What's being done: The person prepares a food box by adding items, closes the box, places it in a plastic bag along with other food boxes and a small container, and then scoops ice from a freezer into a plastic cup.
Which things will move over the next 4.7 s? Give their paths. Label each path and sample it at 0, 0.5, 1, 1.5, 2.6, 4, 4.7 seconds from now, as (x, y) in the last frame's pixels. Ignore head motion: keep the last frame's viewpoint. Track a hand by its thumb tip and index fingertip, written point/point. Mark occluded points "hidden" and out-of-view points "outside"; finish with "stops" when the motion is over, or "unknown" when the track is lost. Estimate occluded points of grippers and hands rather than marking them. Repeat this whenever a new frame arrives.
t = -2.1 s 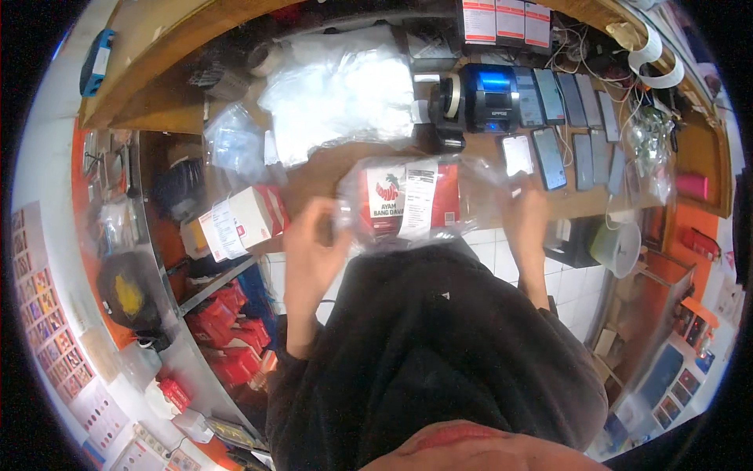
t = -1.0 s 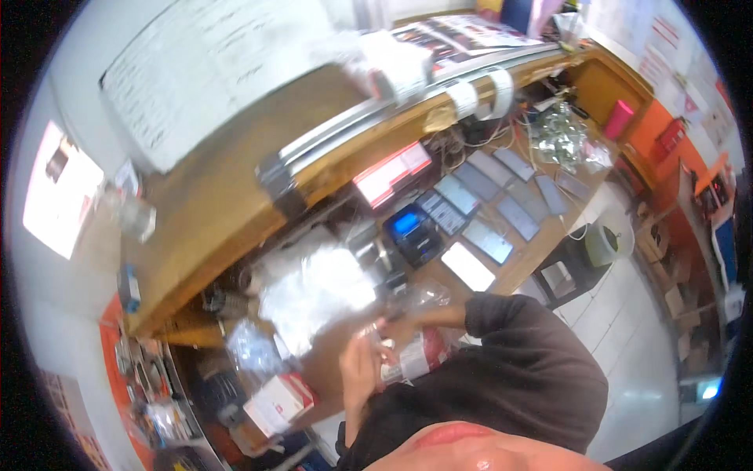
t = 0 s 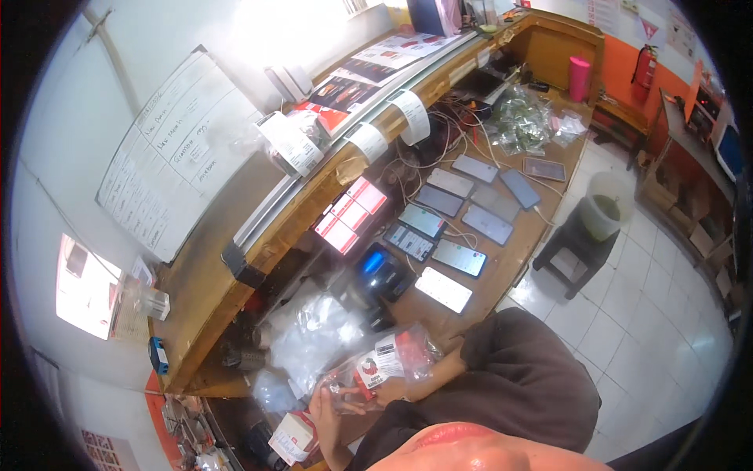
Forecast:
red food box with receipt: (386, 364) (380, 374) (379, 365) hidden (404, 371) (404, 358) (350, 386)
clear plastic bag: (379, 367) (363, 378) (365, 368) (352, 364) (385, 378) (400, 371) (347, 393)
left hand: (322, 387)/(332, 375) (300, 391)/(316, 385) (299, 396)/(312, 390) (369, 387)/(357, 368) (400, 375)/(391, 359) (410, 365)/(411, 343) (343, 380)/(346, 374)
right hand: (386, 408)/(386, 405) (391, 343)/(389, 329) (376, 311)/(368, 314) (363, 370)/(358, 345) (403, 375)/(376, 362) (326, 266)/(319, 255) (349, 368)/(349, 365)

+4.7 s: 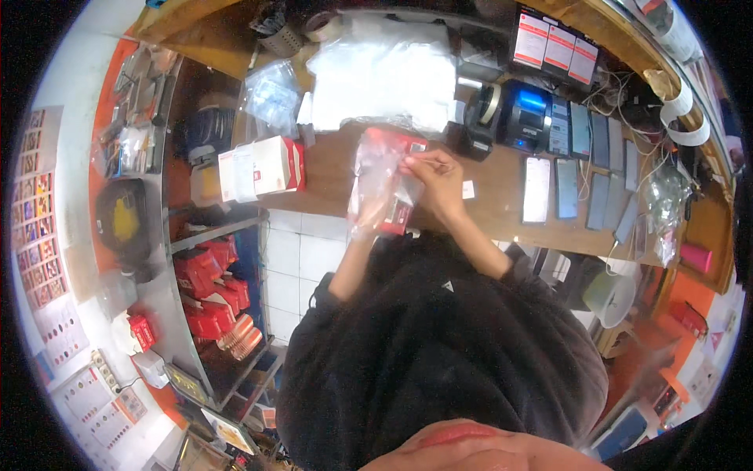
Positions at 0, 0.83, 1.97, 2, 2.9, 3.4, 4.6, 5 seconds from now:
red food box with receipt: (391, 179) (403, 167) (403, 169) (403, 169) (401, 172) (395, 176) (439, 217) (474, 219)
clear plastic bag: (379, 183) (427, 165) (391, 183) (391, 183) (386, 182) (391, 186) (452, 222) (492, 225)
left hand: (394, 167)/(399, 161) (425, 167)/(424, 156) (404, 180)/(400, 174) (404, 181)/(400, 176) (399, 177)/(397, 173) (395, 181)/(380, 172) (462, 236)/(461, 220) (483, 245)/(492, 228)
right hand: (412, 161)/(414, 156) (387, 234)/(384, 233) (429, 175)/(428, 176) (426, 175)/(426, 174) (417, 177)/(417, 175) (405, 167)/(404, 162) (481, 190)/(482, 175) (543, 88)/(546, 78)

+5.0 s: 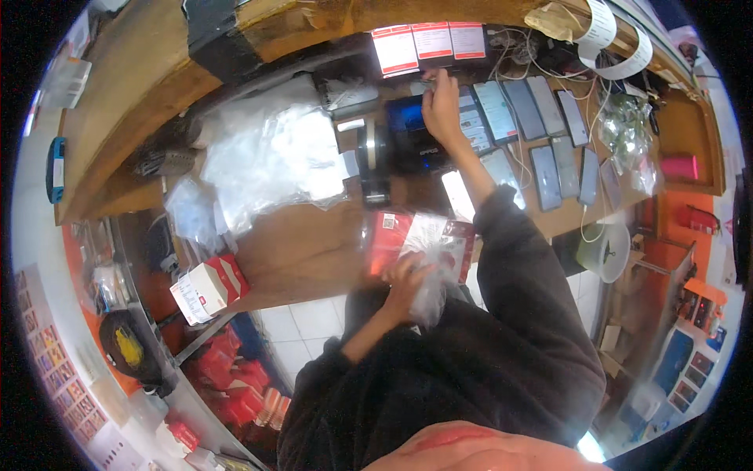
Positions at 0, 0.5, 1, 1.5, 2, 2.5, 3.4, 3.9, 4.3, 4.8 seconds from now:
clear plastic bag: hidden hidden (264, 170) (276, 167) (246, 170) (256, 164) (352, 200) (351, 187) (339, 189) (335, 181)
left hand: (428, 283)/(428, 267) (298, 272)/(265, 272) (300, 244)/(297, 237) (254, 213)/(247, 204) (267, 155)/(240, 145) (267, 155)/(241, 145) (293, 219)/(291, 206) (272, 233)/(275, 221) (305, 227)/(302, 220) (306, 204)/(304, 223)
right hand: (431, 90)/(430, 77) (465, 73)/(477, 64) (290, 156)/(275, 157) (277, 162)/(277, 153) (214, 170)/(219, 166) (217, 188)/(229, 178) (462, 86)/(460, 82) (477, 71)/(477, 66) (380, 158)/(386, 159) (407, 171)/(411, 168)

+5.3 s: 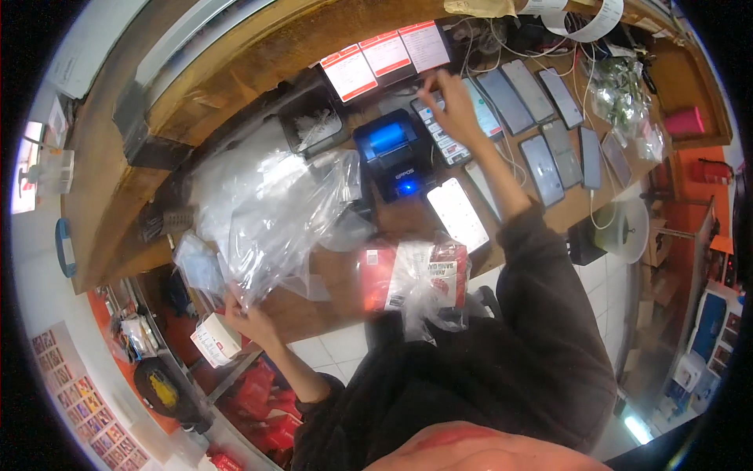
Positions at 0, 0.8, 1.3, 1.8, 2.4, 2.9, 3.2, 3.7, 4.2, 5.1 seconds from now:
clear plastic bag: (294, 224) (286, 233) (273, 281) (271, 367) (298, 375) (316, 361) (303, 384) (283, 334) (312, 300) (298, 294)
left hand: (233, 290)/(243, 288) (245, 291)/(243, 283) (242, 310)/(234, 299) (253, 363)/(251, 350) (242, 372)/(243, 370) (288, 387)/(284, 379) (250, 383)/(258, 380) (241, 333)/(246, 319) (295, 311)/(273, 282) (208, 337)/(216, 327)
right hand: (414, 101)/(419, 91) (438, 74)/(440, 66) (307, 261)/(303, 244) (284, 374)/(278, 354) (295, 363)/(264, 354) (374, 371)/(370, 364) (362, 380)/(364, 388) (321, 331)/(316, 320) (327, 309)/(310, 277) (230, 329)/(240, 309)

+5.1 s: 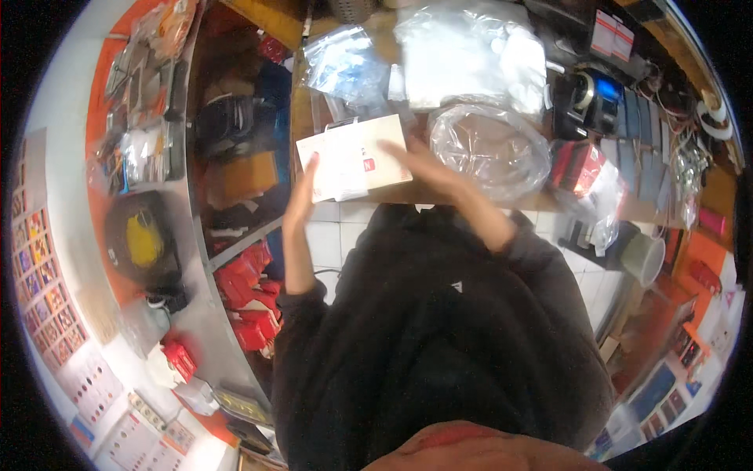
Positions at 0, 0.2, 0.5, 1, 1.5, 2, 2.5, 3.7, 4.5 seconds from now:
stack of white and red food boxes: (353, 157) (344, 164) (479, 165) (494, 153) stops
left hand: (311, 153)/(315, 149) (303, 165)/(319, 160) (432, 158)/(421, 126) (452, 96)/(447, 100) (492, 54)/(497, 57) (530, 64)/(524, 57) (547, 64)/(541, 63) (429, 149)/(419, 131) (435, 160)/(426, 141)
right hand: (387, 147)/(393, 135) (369, 156)/(385, 131) (517, 165)/(515, 151) (542, 89)/(548, 91) (528, 68)/(530, 65) (536, 70)/(538, 73) (546, 81)/(553, 66) (507, 98)/(494, 102) (530, 172)/(532, 167)

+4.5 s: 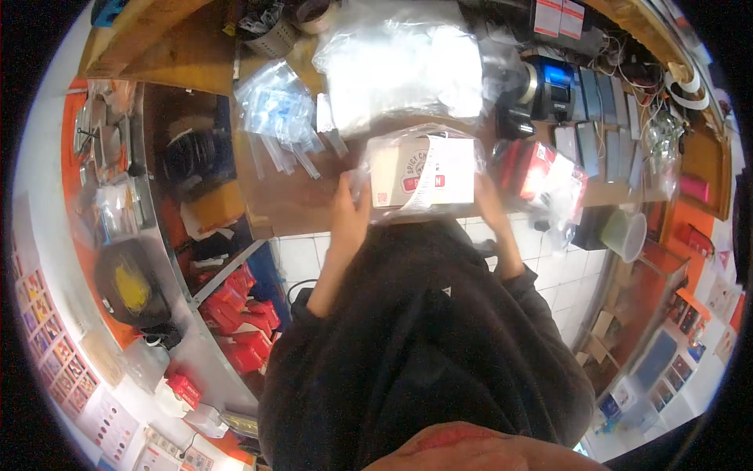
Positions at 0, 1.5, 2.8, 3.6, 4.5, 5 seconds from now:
stack of white and red food boxes: (421, 172) (421, 172) (425, 183) (451, 180) (403, 162) (400, 186)
clear plastic bag: (420, 174) (441, 193) (445, 206) (452, 202) (412, 182) (389, 173)
left hand: (366, 188)/(354, 171) (305, 165)/(356, 149) (449, 234)/(462, 212) (449, 188)/(460, 166) (425, 173)/(427, 139) (405, 148)/(414, 140)
right hand: (475, 176)/(480, 168) (591, 151)/(560, 150) (427, 212)/(412, 185) (492, 27)/(491, 24) (509, 13)/(507, 8) (417, 147)/(415, 141)

